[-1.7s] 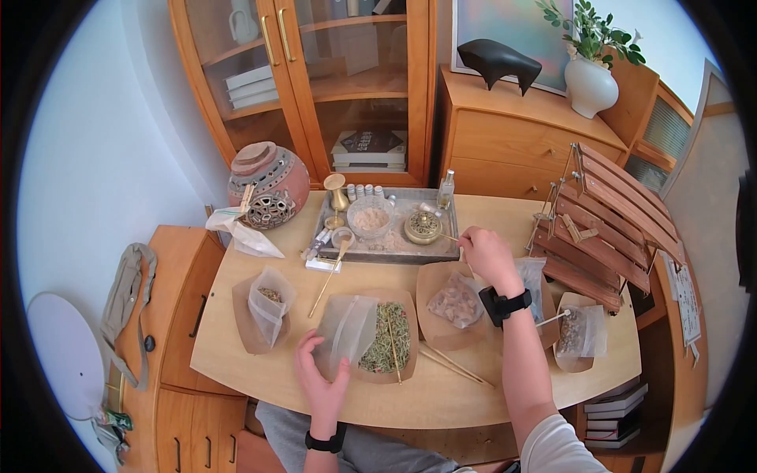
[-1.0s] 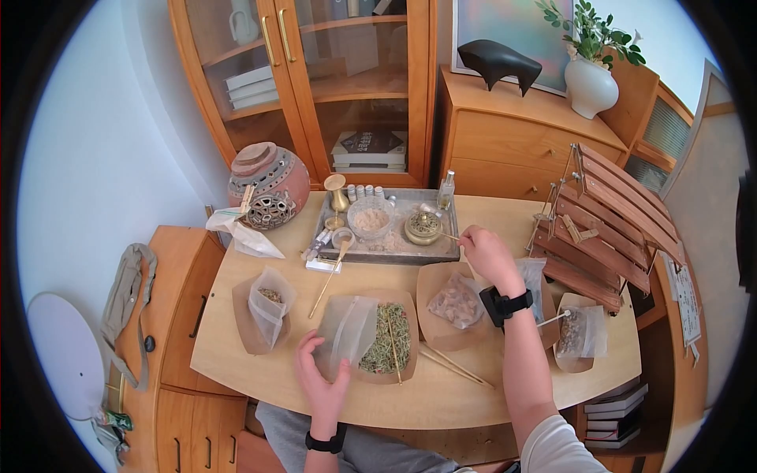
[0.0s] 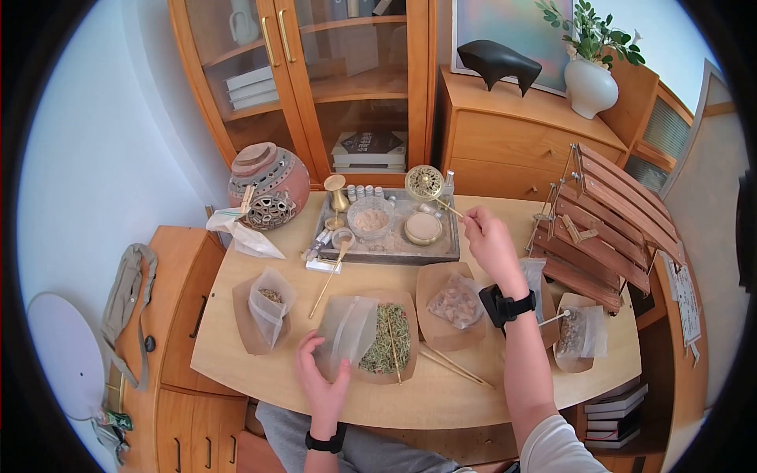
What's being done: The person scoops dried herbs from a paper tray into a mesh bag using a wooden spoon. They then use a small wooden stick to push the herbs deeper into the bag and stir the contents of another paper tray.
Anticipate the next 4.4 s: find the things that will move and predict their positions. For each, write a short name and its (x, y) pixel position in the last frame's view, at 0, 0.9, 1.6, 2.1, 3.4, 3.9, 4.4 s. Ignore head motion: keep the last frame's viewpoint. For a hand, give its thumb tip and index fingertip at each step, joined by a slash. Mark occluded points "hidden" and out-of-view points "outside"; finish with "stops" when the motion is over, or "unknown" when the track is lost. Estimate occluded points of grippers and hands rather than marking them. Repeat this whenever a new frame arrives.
perforated brass censer lid: (425, 182) (423, 184) (425, 220) stops
thin brass stick: (451, 209) (450, 209) (453, 235) (452, 238) stops
right hand: (465, 220)/(466, 221) (465, 218)/(467, 219) (462, 235)/(463, 237) (461, 239)/(463, 241) (460, 242)/(459, 247) stops

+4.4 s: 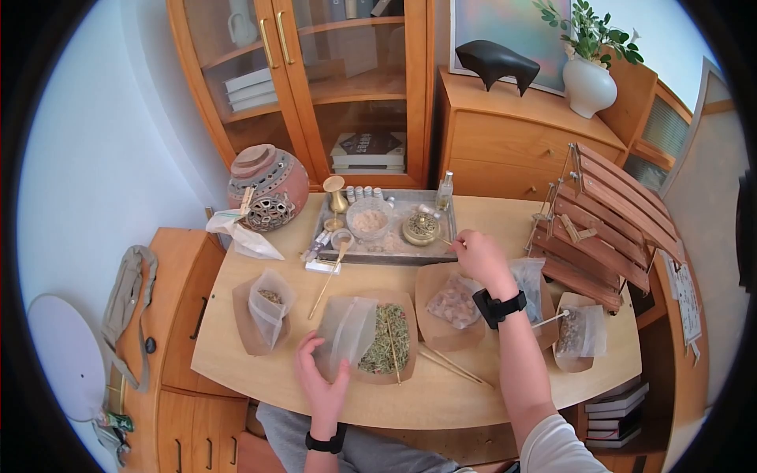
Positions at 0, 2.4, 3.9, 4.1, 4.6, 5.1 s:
thin brass stick: (448, 241) (442, 221) (438, 223) (443, 226) stops
right hand: (456, 243)/(456, 248) (455, 230)/(459, 231) (451, 234)/(457, 236) stops

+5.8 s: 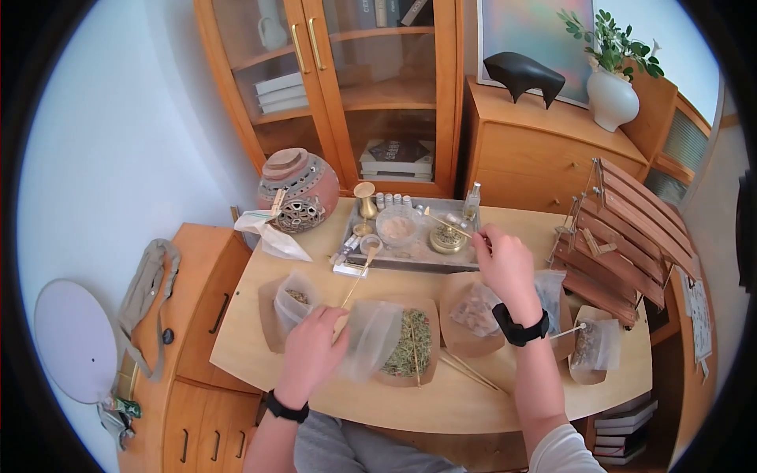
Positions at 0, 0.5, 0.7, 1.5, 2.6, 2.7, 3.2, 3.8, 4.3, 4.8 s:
thin brass stick: (457, 229) (447, 238) (440, 242) (496, 229) (496, 229) (497, 229) (499, 230) (487, 232) (465, 241) (459, 242)
small brass-handled brush: (356, 281) (365, 267) (370, 262) (437, 206) (445, 215) (446, 215) (427, 223) (419, 221) (407, 238) (408, 243)
left hand: (348, 332)/(344, 316) (354, 294)/(352, 285) (359, 286)/(358, 281) (434, 231)/(439, 229) (427, 247)/(431, 239) (425, 247)/(431, 237) (399, 237)/(406, 230) (393, 235)/(398, 231) (394, 245)/(396, 245) (393, 248)/(397, 252)
right hand: (476, 237)/(479, 242) (472, 245)/(476, 249) (467, 250)/(468, 253) (519, 240)/(527, 239) (521, 238)/(527, 238) (521, 239)/(527, 239) (518, 238)/(525, 238) (511, 239)/(516, 241) (483, 243)/(487, 246) (468, 244)/(471, 246)

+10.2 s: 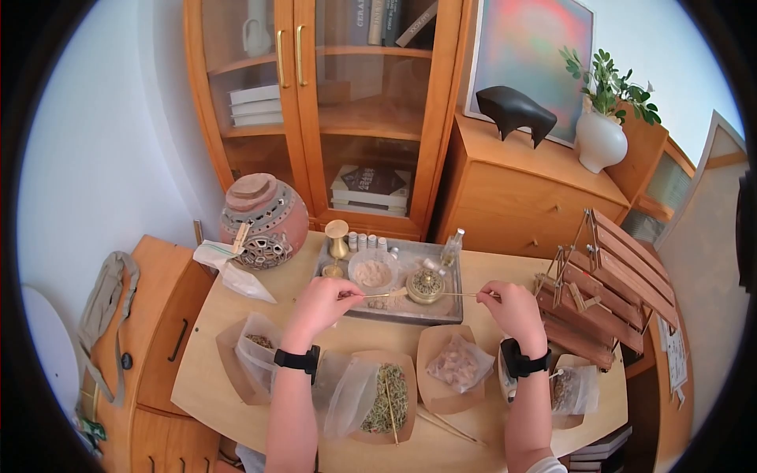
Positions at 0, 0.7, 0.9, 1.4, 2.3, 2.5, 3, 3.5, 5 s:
thin brass stick: (461, 294) (440, 300) (445, 301) (441, 301) (443, 301) (444, 302) (443, 304) (438, 304) (448, 301)
right hand: (478, 297)/(482, 298) (459, 301)/(459, 300) stops

